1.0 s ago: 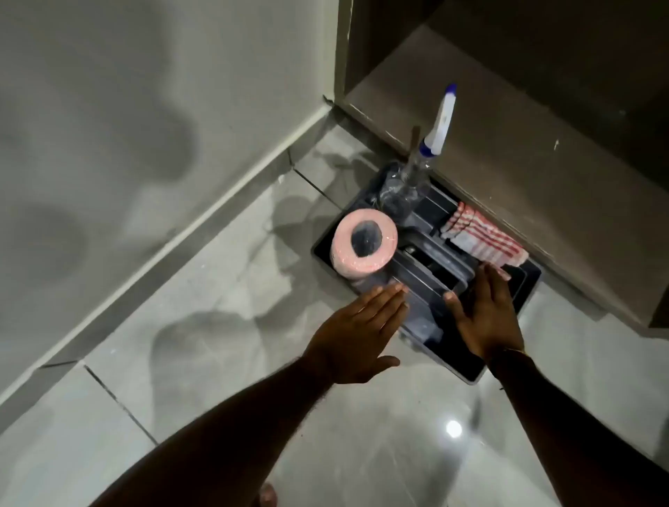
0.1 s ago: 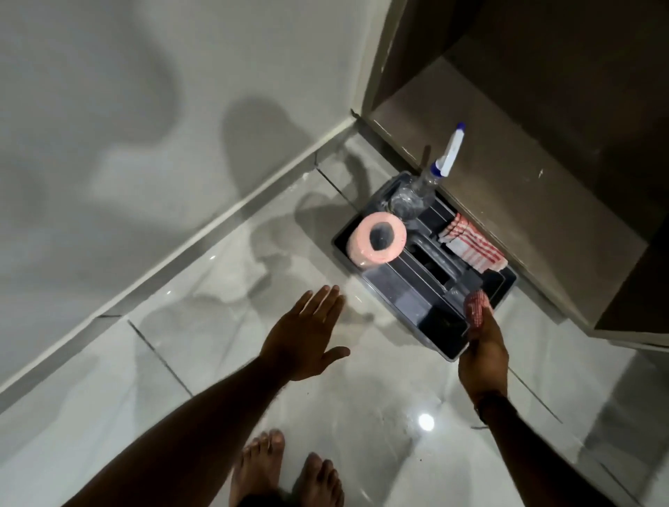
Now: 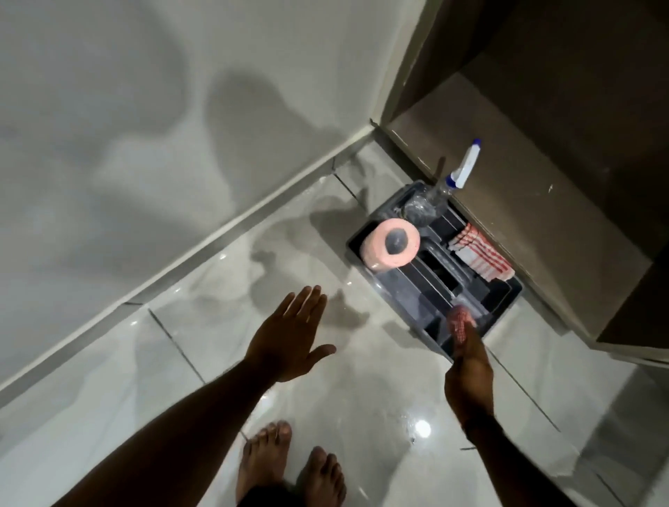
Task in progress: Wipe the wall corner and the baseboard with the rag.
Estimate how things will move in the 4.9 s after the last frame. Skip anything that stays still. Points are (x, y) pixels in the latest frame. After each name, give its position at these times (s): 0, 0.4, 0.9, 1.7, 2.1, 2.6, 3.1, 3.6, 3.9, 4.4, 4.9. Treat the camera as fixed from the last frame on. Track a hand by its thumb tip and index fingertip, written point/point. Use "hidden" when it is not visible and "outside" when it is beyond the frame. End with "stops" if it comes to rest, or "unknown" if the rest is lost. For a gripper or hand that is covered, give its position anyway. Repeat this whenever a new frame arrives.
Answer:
small red checkered rag: (460, 321) (309, 272) (345, 185) (312, 191) (227, 253) (186, 287) (231, 249) (213, 263) (304, 198) (280, 214) (307, 194)
left hand: (334, 342)/(316, 299) (246, 353)/(226, 320) (237, 337)/(220, 306) (228, 340)/(216, 307) (217, 360)/(202, 327) (212, 363)/(194, 331) (208, 365)/(188, 333) (210, 366)/(190, 334) (215, 354)/(193, 324) (216, 349)/(194, 322) (218, 349)/(194, 323)
right hand: (465, 367)/(465, 319) (324, 312)/(310, 273) (322, 199)/(340, 181) (302, 217)/(308, 186) (239, 281)/(222, 256) (206, 313)/(183, 294) (244, 275)/(223, 253) (229, 284)/(203, 267) (309, 222)/(296, 193) (293, 237)/(274, 212) (289, 216)/(303, 194)

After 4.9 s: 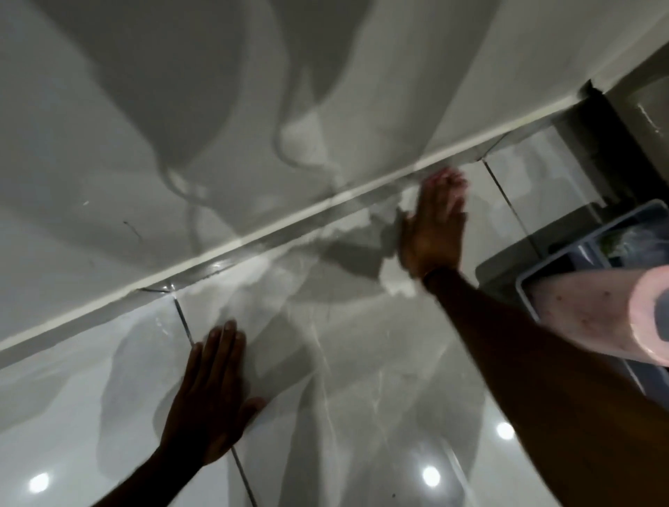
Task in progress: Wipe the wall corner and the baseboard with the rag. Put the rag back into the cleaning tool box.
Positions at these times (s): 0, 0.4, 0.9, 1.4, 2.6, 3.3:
small red checkered rag: (446, 185) (465, 178) (276, 262) (253, 277) (276, 259) (603, 440)
left hand: (262, 390)/(236, 337) (260, 392)/(236, 338) (248, 405)/(227, 344) (230, 421)/(205, 362) (238, 402)/(215, 344) outside/(389, 422)
right hand: (411, 211)/(438, 184) (432, 198)/(463, 172) (274, 305)/(267, 263) (263, 320)/(244, 278) (280, 308)/(263, 265) outside/(594, 433)

